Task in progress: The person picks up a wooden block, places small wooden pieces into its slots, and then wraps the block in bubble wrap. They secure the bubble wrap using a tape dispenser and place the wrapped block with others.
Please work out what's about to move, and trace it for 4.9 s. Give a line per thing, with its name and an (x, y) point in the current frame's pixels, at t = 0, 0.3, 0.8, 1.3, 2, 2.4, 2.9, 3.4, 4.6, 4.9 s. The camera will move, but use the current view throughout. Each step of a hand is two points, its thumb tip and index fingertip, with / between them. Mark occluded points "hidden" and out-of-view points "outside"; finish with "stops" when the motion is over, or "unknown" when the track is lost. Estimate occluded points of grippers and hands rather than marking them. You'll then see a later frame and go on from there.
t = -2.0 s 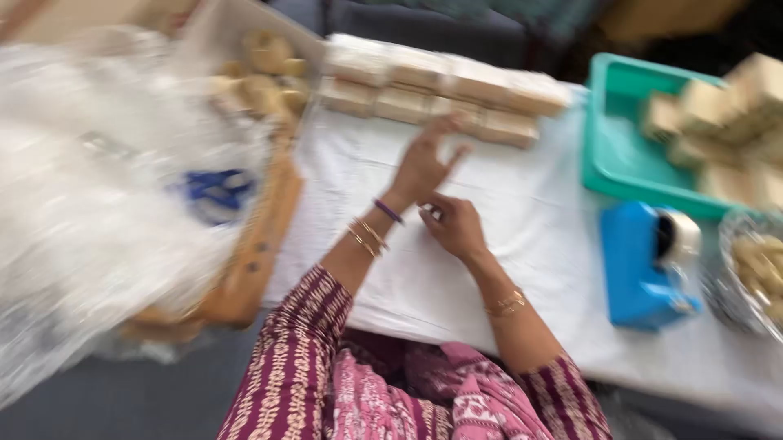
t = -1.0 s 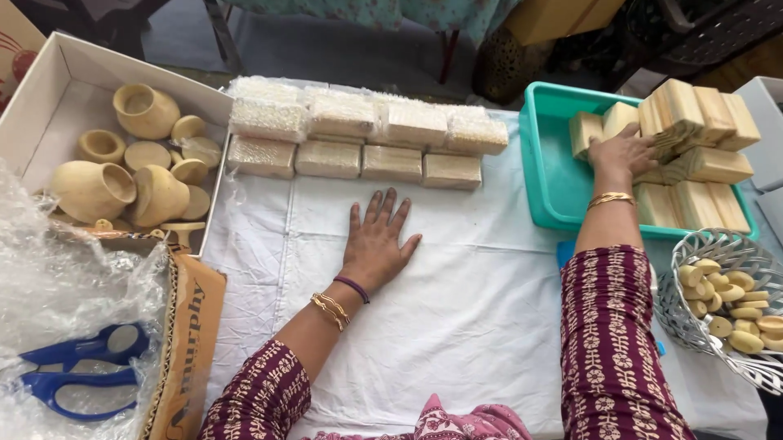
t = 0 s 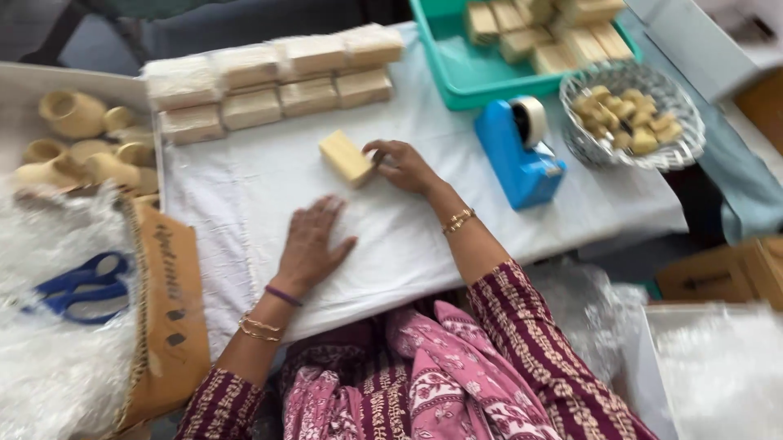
wooden block with swivel lid: (346, 159) (349, 161) (368, 167) (368, 172) (359, 150) (345, 175) (346, 173) (350, 165) stops
bubble wrap sheet: (49, 336) (49, 336) (49, 336) (49, 336) (49, 336) (49, 336) (57, 328) (46, 267) (39, 333) (39, 333)
left hand: (356, 240)/(347, 206) (368, 188)/(327, 136) (366, 192)/(363, 137) (367, 189)/(349, 144) (292, 218)/(253, 192) (168, 306)/(153, 258) (61, 312)/(52, 270) outside (374, 224)/(364, 194) (358, 194)/(339, 144)
right hand: (380, 168)/(368, 146) (376, 190)/(382, 157) (402, 152)/(399, 139) (372, 136)/(370, 133) (358, 171)/(365, 138) (347, 195)/(345, 161) (331, 185)/(323, 161) (183, 325)/(184, 308) (558, 144)/(554, 128) (585, 164)/(592, 157)

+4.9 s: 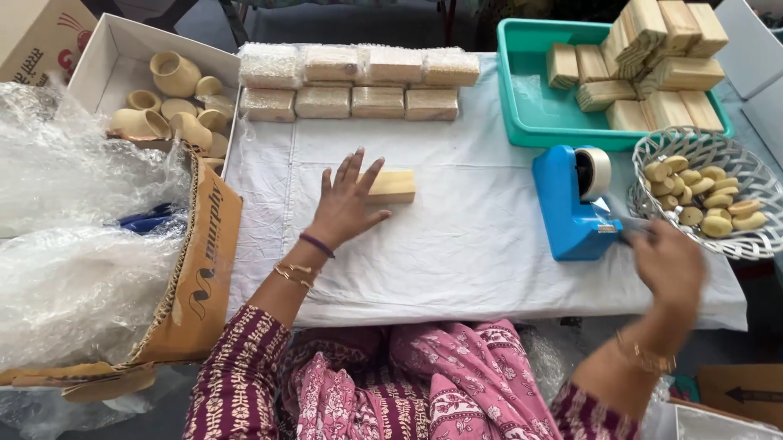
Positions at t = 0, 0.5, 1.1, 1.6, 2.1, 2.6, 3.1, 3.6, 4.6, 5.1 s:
wooden block with swivel lid: (387, 186) (389, 186) (403, 164) (413, 168) (418, 165) (413, 170) (407, 155) (409, 168) stops
grey sandpaper piece: (633, 229) (444, 134) (451, 160) (427, 154) (392, 166) (430, 150) (453, 141) (417, 147) (419, 142) (453, 142)
left hand: (390, 216)/(382, 164) (406, 227)/(402, 168) (396, 181)/(388, 151) (411, 194)/(401, 165) (396, 177)/(399, 158) (411, 194)/(400, 162) (406, 181)/(401, 151) (414, 184)/(406, 166) (416, 184)/(407, 167) (422, 174)/(406, 146)
right hand: (637, 236)/(647, 231) (453, 121)/(466, 124) (448, 172)/(447, 149) (423, 149)/(423, 142) (392, 168)/(392, 159) (426, 148)/(429, 141) (446, 134)/(456, 123) (413, 147)/(417, 139) (416, 146)/(420, 138) (447, 136)/(451, 131)

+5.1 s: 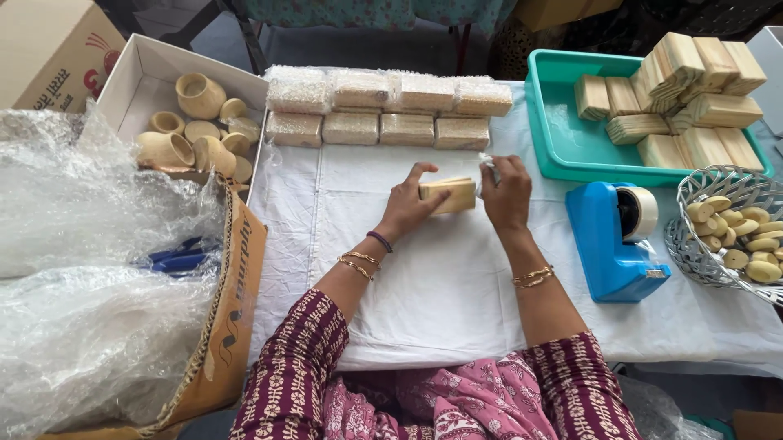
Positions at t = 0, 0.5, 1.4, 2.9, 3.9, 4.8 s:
grey sandpaper piece: (488, 169) (426, 187) (434, 183) (500, 167) (445, 186) (476, 172)
left hand: (454, 200)/(437, 169) (433, 201)/(426, 179) (438, 202)/(430, 175) (460, 202)/(447, 180) (446, 207)/(439, 200) (454, 214)/(440, 198)
right hand: (482, 163)/(487, 157) (427, 198)/(429, 185) (433, 187)/(436, 182) (490, 159)/(501, 158) (438, 186)/(443, 178) (464, 170)/(470, 166)

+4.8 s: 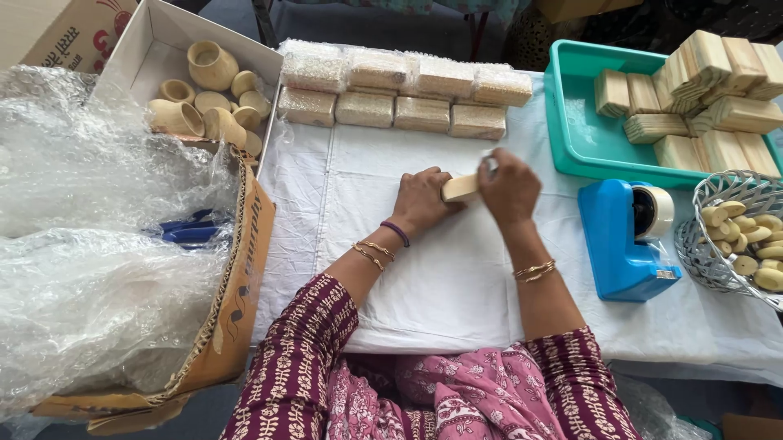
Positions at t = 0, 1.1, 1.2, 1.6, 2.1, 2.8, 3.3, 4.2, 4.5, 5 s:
wooden block with swivel lid: (465, 187) (456, 185) (450, 183) (451, 184) (461, 186) (464, 178) (453, 183) (460, 172) (454, 164) (451, 172)
grey sandpaper piece: (489, 164) (482, 164) (463, 172) (462, 173) (507, 158) (443, 179) (476, 155) (436, 176) (494, 185) (484, 190)
left hand: (465, 206)/(451, 189) (454, 210)/(436, 181) (451, 208)/(434, 183) (455, 209)/(439, 179) (460, 190)/(443, 175) (442, 187)/(432, 185) (455, 202)/(439, 184) (444, 192)/(434, 170) (449, 186)/(437, 157) (450, 179)/(445, 154)
right hand: (477, 162)/(484, 157) (470, 165)/(477, 164) (457, 172)/(463, 169) (457, 171)/(463, 170) (504, 146)/(512, 147) (441, 172)/(447, 168) (472, 154)/(478, 153) (446, 176)/(448, 172) (482, 172)/(488, 150) (453, 198)/(467, 158)

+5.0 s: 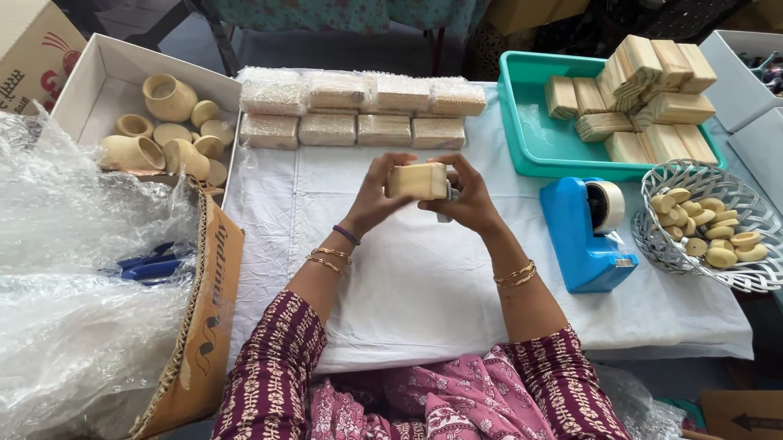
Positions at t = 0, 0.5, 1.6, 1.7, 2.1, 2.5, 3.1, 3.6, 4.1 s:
wooden block with swivel lid: (417, 181) (413, 172) (406, 182) (405, 186) (415, 166) (398, 192) (394, 187) (381, 187) (379, 183)
grey sandpaper piece: (449, 196) (443, 199) (438, 208) (437, 209) (432, 203) (422, 178) (411, 208) (414, 186) (412, 217)
left hand: (417, 187)/(411, 163) (402, 172)/(398, 140) (400, 167)/(388, 153) (380, 152)/(377, 154) (381, 169)/(406, 142) (383, 155)/(396, 171) (423, 178)/(402, 170) (379, 154)/(385, 155) (375, 156)/(392, 155)
right hand: (421, 205)/(430, 166) (413, 200)/(434, 165) (410, 212)/(424, 173) (410, 215)/(422, 179) (442, 184)/(443, 161) (428, 185)/(427, 164) (400, 199)/(398, 194) (421, 189)/(418, 180) (414, 198)/(405, 201)

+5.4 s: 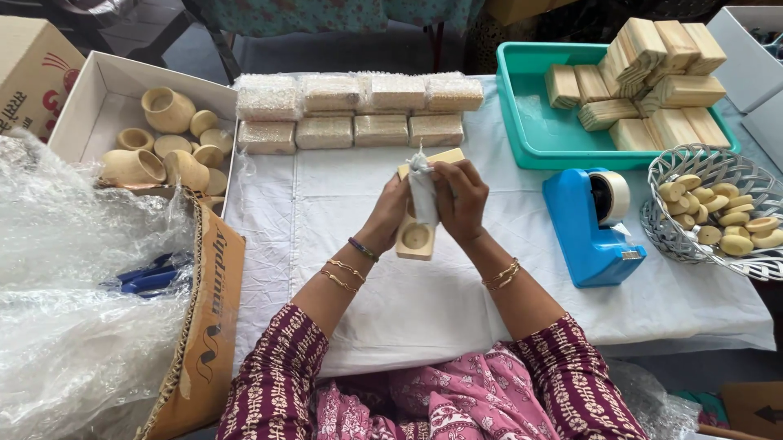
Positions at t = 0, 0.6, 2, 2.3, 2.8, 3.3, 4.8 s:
wooden block with swivel lid: (417, 218) (391, 179) (394, 184) (407, 207) (404, 204) (421, 227) (383, 205)
grey sandpaper piece: (422, 189) (385, 224) (392, 226) (410, 202) (407, 202) (423, 211) (411, 220)
left hand: (410, 173)/(424, 173) (369, 155)/(391, 159) (375, 160)/(382, 151) (385, 166)/(389, 155) (386, 161)/(394, 161) (403, 174)/(421, 173) (342, 161)/(377, 146)
right hand: (429, 179)/(427, 172) (389, 209)/(389, 202) (399, 209)/(397, 198) (410, 189)/(409, 180) (414, 191)/(410, 181) (428, 189)/(426, 183) (389, 216)/(397, 186)

